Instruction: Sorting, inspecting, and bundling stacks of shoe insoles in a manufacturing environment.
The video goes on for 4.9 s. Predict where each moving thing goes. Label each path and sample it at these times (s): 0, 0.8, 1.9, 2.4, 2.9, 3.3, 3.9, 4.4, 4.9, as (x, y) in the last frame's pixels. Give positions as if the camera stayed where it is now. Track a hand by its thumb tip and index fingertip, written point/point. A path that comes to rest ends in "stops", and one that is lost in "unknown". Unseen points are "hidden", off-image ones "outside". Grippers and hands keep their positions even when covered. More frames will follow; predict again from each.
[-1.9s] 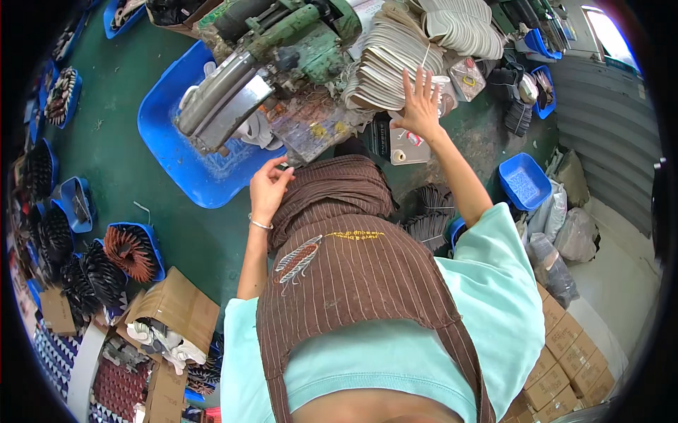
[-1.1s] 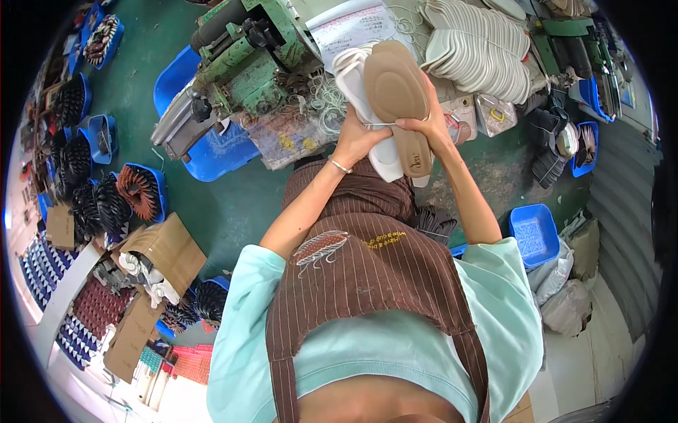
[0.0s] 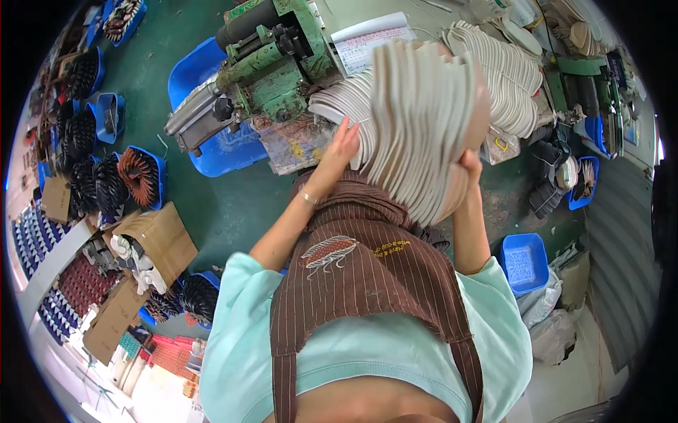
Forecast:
stack of tan insoles: (426, 127) (186, 179) (168, 180) (175, 181) (173, 177) (177, 174) (180, 177) (161, 170) (166, 158)
string-tied bundle of insoles: (345, 111) (382, 111) stops
left hand: (358, 141)/(342, 124) (189, 225)/(165, 178) (154, 194)/(153, 173) (161, 194)/(160, 172) (180, 189)/(159, 177) (176, 185)/(159, 176) (170, 192)/(165, 168) (179, 184)/(169, 170) (151, 163)/(163, 147)
right hand: (460, 154)/(434, 126) (197, 222)/(202, 180) (227, 144)/(231, 131) (226, 155)/(228, 152) (181, 193)/(179, 162) (203, 177)/(203, 170) (219, 142)/(225, 140) (181, 193)/(183, 186) (219, 165)/(221, 150)

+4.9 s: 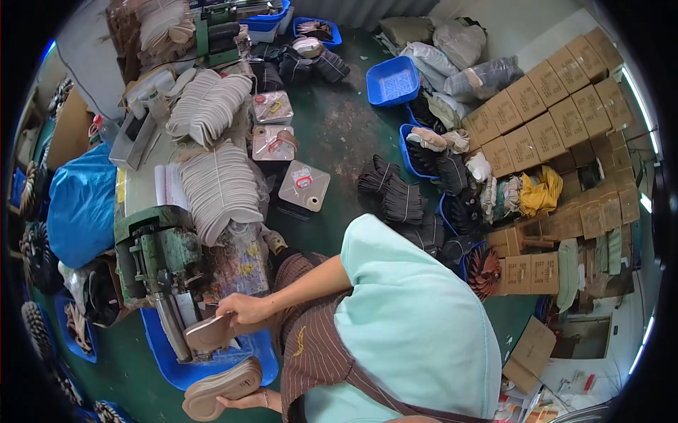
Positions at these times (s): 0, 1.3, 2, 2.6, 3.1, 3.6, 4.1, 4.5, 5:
stack of tan insoles: (222, 388) (230, 367) (239, 376) (228, 370) (237, 365) (236, 362) (229, 366) (236, 377) (236, 362)
left hand: (216, 398)/(209, 385) (237, 363)/(222, 370) (241, 385)/(227, 362) (235, 353)/(226, 355) (245, 366)/(232, 356) (246, 366)/(234, 353) (240, 352)/(225, 357) (237, 378)/(225, 360) (245, 359)/(231, 354)
right hand: (232, 329)/(217, 322) (229, 338)/(201, 326) (220, 317)/(216, 315) (236, 350)/(222, 336) (233, 317)/(218, 310) (207, 312)/(206, 312) (231, 345)/(219, 338) (213, 307)/(203, 300) (224, 330)/(228, 327)

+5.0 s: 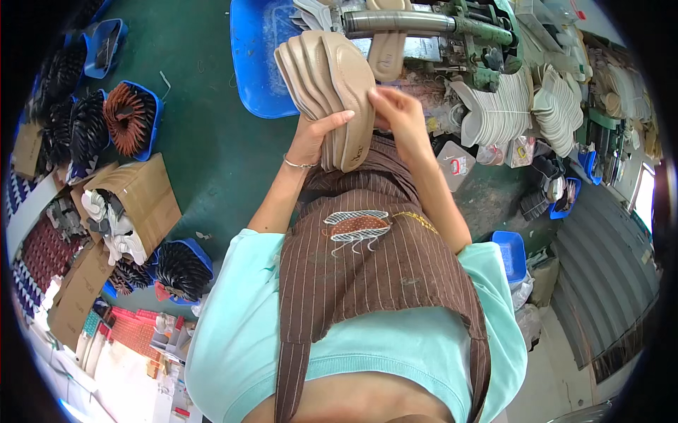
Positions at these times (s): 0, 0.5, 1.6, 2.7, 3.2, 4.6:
stack of tan insoles: (331, 93) (328, 99) (354, 87) (320, 101) (368, 82) hidden
string-tied bundle of insoles: (496, 111) (496, 111) (496, 111) (496, 111) (496, 111) (502, 150)
left hand: (347, 113)/(344, 89) (353, 113)/(347, 89) (362, 106)/(355, 93) (328, 89)/(336, 82) (338, 86)/(340, 77) (490, 120)/(493, 89)
right hand: (383, 90)/(381, 93) (399, 94)/(400, 96) (371, 110)/(379, 102) (390, 95)/(391, 97) (376, 87)/(374, 88) (468, 166)/(465, 169)

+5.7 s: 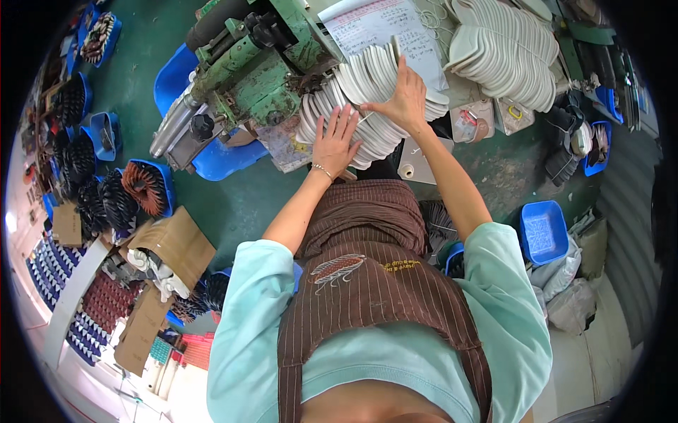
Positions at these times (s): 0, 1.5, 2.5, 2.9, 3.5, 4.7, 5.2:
string-tied bundle of insoles: (355, 111) (307, 153) stops
stack of tan insoles: (397, 82) (438, 138) (190, 221) (183, 215) (169, 194) (167, 214) (184, 209)
left hand: (363, 141)/(357, 111) (375, 126)/(375, 104) (200, 245)/(167, 200) (192, 232)/(157, 211) (163, 207)/(152, 202) (178, 228)/(148, 215) (189, 222)/(160, 202)
right hand: (367, 108)/(405, 58) (493, 148)/(472, 103) (206, 258)/(207, 218) (205, 230)/(208, 208) (246, 174)/(256, 155) (214, 166)/(221, 159) (206, 150)/(214, 149)

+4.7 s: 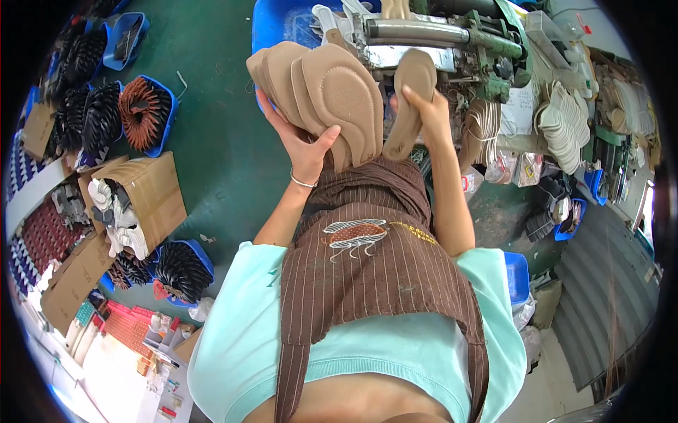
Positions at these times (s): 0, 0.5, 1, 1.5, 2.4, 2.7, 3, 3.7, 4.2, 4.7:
stack of tan insoles: (321, 103) (348, 111) (356, 111) (344, 109) (348, 97) (347, 97) (355, 88) (317, 106) (336, 104) (330, 94)
left hand: (339, 126)/(258, 93) (359, 128)/(291, 88) (366, 124)/(307, 92) (333, 105)/(310, 84) (355, 110)/(303, 82) (360, 116)/(323, 91) (380, 122)/(331, 89) (311, 108)/(296, 87) (353, 113)/(313, 89) (362, 109)/(310, 87)
right hand: (405, 93)/(402, 92) (420, 74)/(409, 79) (410, 84)/(400, 83) (408, 123)/(423, 96) (353, 127)/(382, 94) (371, 126)/(389, 98) (384, 120)/(404, 95) (423, 103)/(422, 95) (398, 87)/(396, 81) (380, 113)/(403, 94)

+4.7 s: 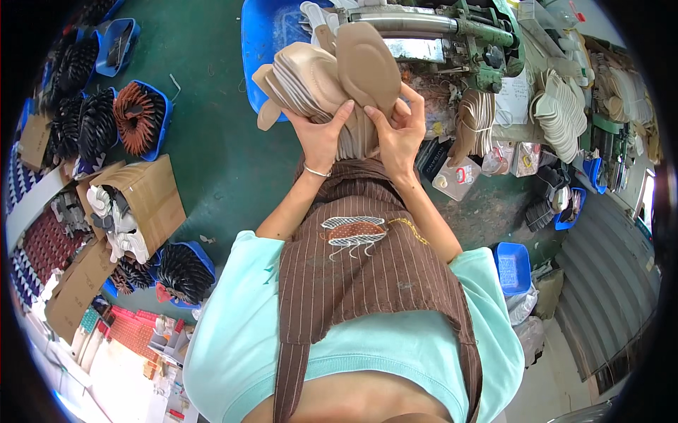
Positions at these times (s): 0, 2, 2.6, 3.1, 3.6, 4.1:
stack of tan insoles: (318, 90) (309, 99) (322, 101) (322, 102) (312, 102) (327, 102)
left hand: (351, 105)/(298, 84) (330, 106)/(328, 89) (340, 117)/(345, 95) (359, 116)/(350, 98) (328, 108)/(331, 87) (345, 112)/(340, 92)
right hand: (369, 108)/(393, 87) (414, 114)/(422, 102) (392, 80)/(384, 80) (366, 117)/(374, 100) (412, 82)/(415, 71) (379, 103)/(377, 104)

